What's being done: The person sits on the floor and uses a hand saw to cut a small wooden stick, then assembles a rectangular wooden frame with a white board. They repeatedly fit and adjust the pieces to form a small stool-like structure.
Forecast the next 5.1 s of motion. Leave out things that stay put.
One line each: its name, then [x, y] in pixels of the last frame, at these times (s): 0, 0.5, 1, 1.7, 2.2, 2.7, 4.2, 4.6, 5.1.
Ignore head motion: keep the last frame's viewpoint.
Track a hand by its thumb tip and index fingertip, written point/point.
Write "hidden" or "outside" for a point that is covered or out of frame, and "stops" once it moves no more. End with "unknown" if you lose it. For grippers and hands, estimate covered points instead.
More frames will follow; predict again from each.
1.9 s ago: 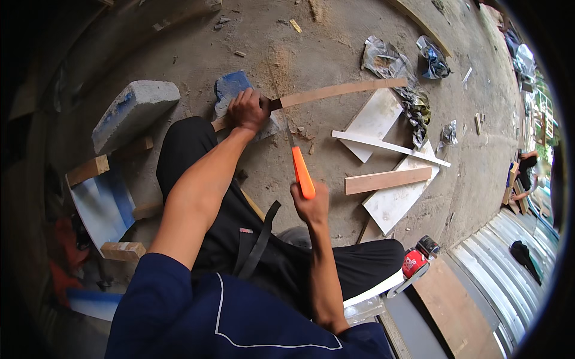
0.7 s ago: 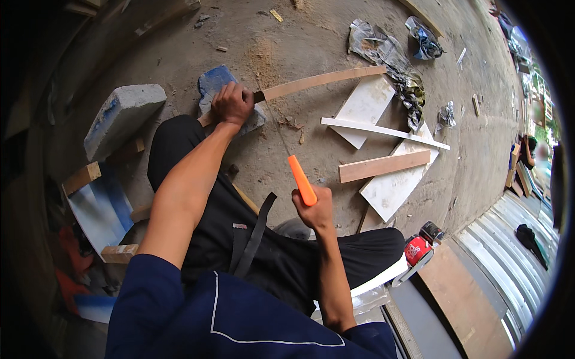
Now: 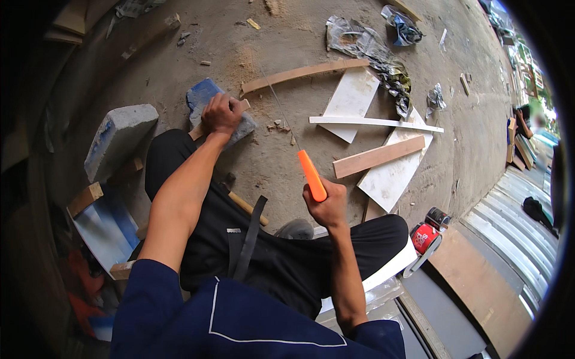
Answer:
hand saw with orange handle: [296, 144] [314, 140] [306, 124] [269, 110] [295, 139] [284, 166] [284, 166] [291, 154] [316, 173]
shorter plywood strip: [205, 127] [217, 110] [207, 91] [163, 121] [211, 128] [195, 192] [227, 148] [250, 118] [272, 119]
left hand: [232, 98]/[230, 102] [247, 101]/[236, 91] [231, 75]/[231, 84] [74, 63]/[94, 57] [99, 113]/[124, 97] [123, 192]/[141, 176] [162, 153]/[163, 148] [185, 124]/[185, 118] [200, 120]/[201, 115]
right hand: [304, 191]/[309, 189] [318, 185]/[324, 178] [310, 166]/[317, 155] [270, 141]/[275, 132] [289, 187]/[290, 182] [219, 202]/[208, 185] [294, 129]/[309, 127] [296, 167]/[313, 168] [330, 194]/[338, 180]

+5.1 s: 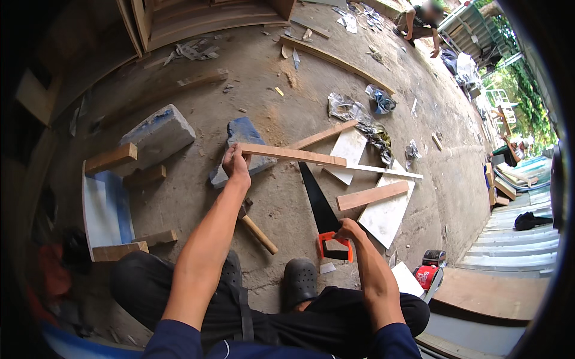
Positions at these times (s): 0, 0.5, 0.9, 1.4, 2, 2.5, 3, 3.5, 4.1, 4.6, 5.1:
hand saw with orange handle: [322, 211] [330, 219] stops
shorter plywood strip: [292, 154] [287, 168] [270, 176] [274, 175] [288, 166] [306, 164] [346, 175] [349, 118] [313, 113] [324, 114] [329, 116]
longer plywood strip: [321, 136] [321, 136] [321, 136] [321, 136] [321, 136] [321, 136] [322, 137] [316, 107] [313, 175] [334, 163] [339, 162]
left hand: [237, 144]/[237, 142] [247, 148]/[245, 142] [231, 163]/[237, 162] [222, 179]/[228, 184] [243, 168]/[246, 172] [269, 154]/[262, 161] [287, 159]/[283, 149] [308, 88]/[301, 88] [305, 95]/[293, 83] [303, 89]/[306, 94] [313, 101]/[317, 109]
right hand: [333, 237]/[339, 227] [314, 166]/[322, 157] [272, 184]/[275, 175] [273, 177]/[273, 168] [289, 166]/[288, 157] [313, 182]/[319, 180] [345, 193]/[354, 193] [351, 142]/[358, 137] [310, 142]/[322, 131] [320, 142]/[334, 129] [326, 145]/[339, 132]

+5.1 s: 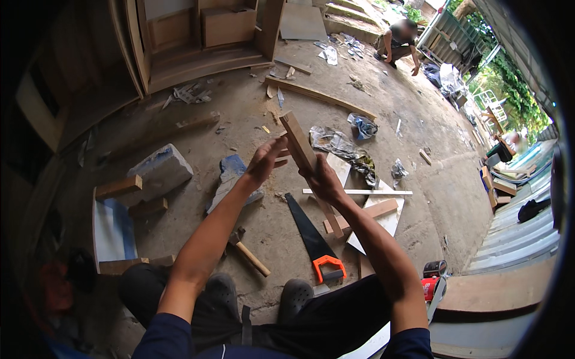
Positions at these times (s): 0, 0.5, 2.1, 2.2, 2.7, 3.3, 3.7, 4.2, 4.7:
shorter plywood strip: [301, 146] [284, 156] [279, 183] [272, 178] [258, 165] [251, 163] [239, 171] [241, 186] [239, 188]
longer plywood strip: [314, 186] [298, 185] [282, 199] [282, 195] [273, 179] [261, 174] [250, 180] [253, 190] [255, 187]
left hand: [281, 134]/[288, 141] [272, 137]/[265, 133] [247, 141]/[244, 133] [231, 140]/[230, 136] [208, 139]/[207, 138] [217, 144]/[206, 144] [204, 156]/[194, 159] [201, 178]/[201, 181] [195, 191]/[194, 195]
right hand: [301, 172]/[312, 159] [289, 179]/[302, 173] [275, 187]/[280, 192] [279, 190]/[284, 193] [293, 194]/[294, 186] [294, 189]/[292, 177] [281, 192]/[282, 180] [283, 195]/[289, 190] [279, 189]/[279, 182]

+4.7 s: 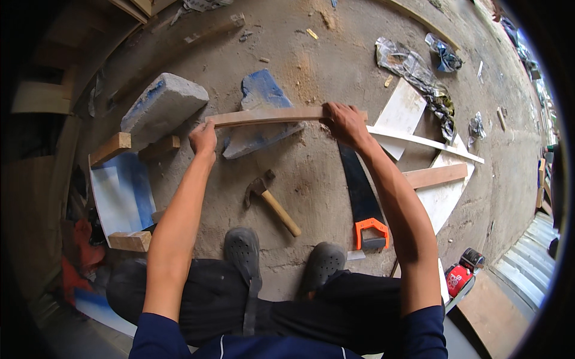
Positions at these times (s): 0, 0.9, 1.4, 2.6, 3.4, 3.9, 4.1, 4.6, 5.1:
left hand: [211, 120]/[212, 124] [208, 124]/[205, 124] [207, 124]/[204, 125] [306, 116]/[307, 104] [312, 118]/[304, 101] [314, 117]/[306, 104] [315, 117]/[306, 103] [315, 120]/[306, 105] [319, 120]/[309, 107]

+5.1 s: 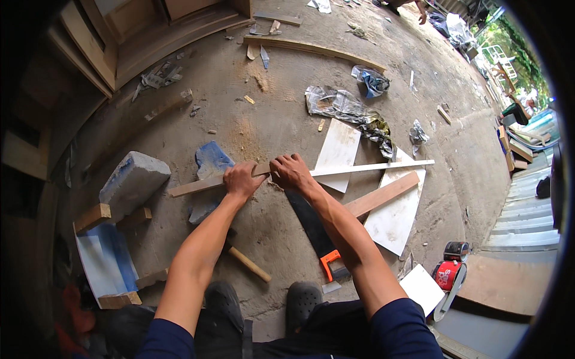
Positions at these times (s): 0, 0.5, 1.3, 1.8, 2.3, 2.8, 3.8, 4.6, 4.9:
hand saw with orange handle: [314, 232] [314, 232] [314, 232] [314, 232] [314, 232] [314, 232] [322, 224] [275, 196] [272, 197]
shorter plywood strip: [221, 180] [271, 202] [248, 214] stops
longer plywood strip: [237, 178] [231, 174] [223, 197] [223, 198] [224, 190] [223, 174] [227, 187] [238, 178] [235, 183]
left hand: [265, 177]/[255, 167] [278, 212]/[262, 202] [260, 186]/[253, 180] [260, 190]/[248, 189] [252, 181]/[240, 178] [250, 162]/[241, 164] [255, 176]/[248, 172] [257, 175]/[248, 169] [254, 174]/[244, 172]
right hand: [274, 172]/[275, 166] [275, 171]/[275, 165] [268, 188]/[268, 181] [266, 189]/[265, 183] [292, 193]/[291, 174] [322, 227]/[327, 218] [341, 277]/[346, 271] [285, 232]/[292, 232] [282, 226]/[288, 224]

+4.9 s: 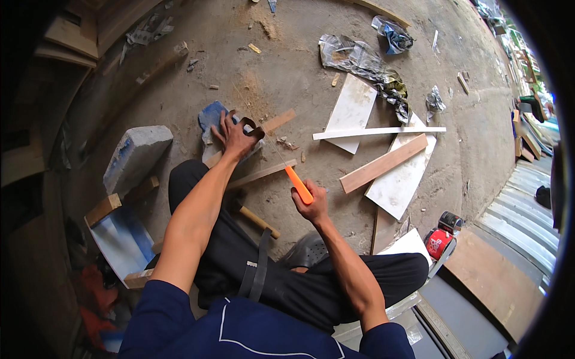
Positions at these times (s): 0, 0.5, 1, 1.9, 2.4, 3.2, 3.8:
hand saw with orange handle: [284, 163] [274, 157] [274, 161] [285, 151] [290, 153] [285, 156] [279, 158]

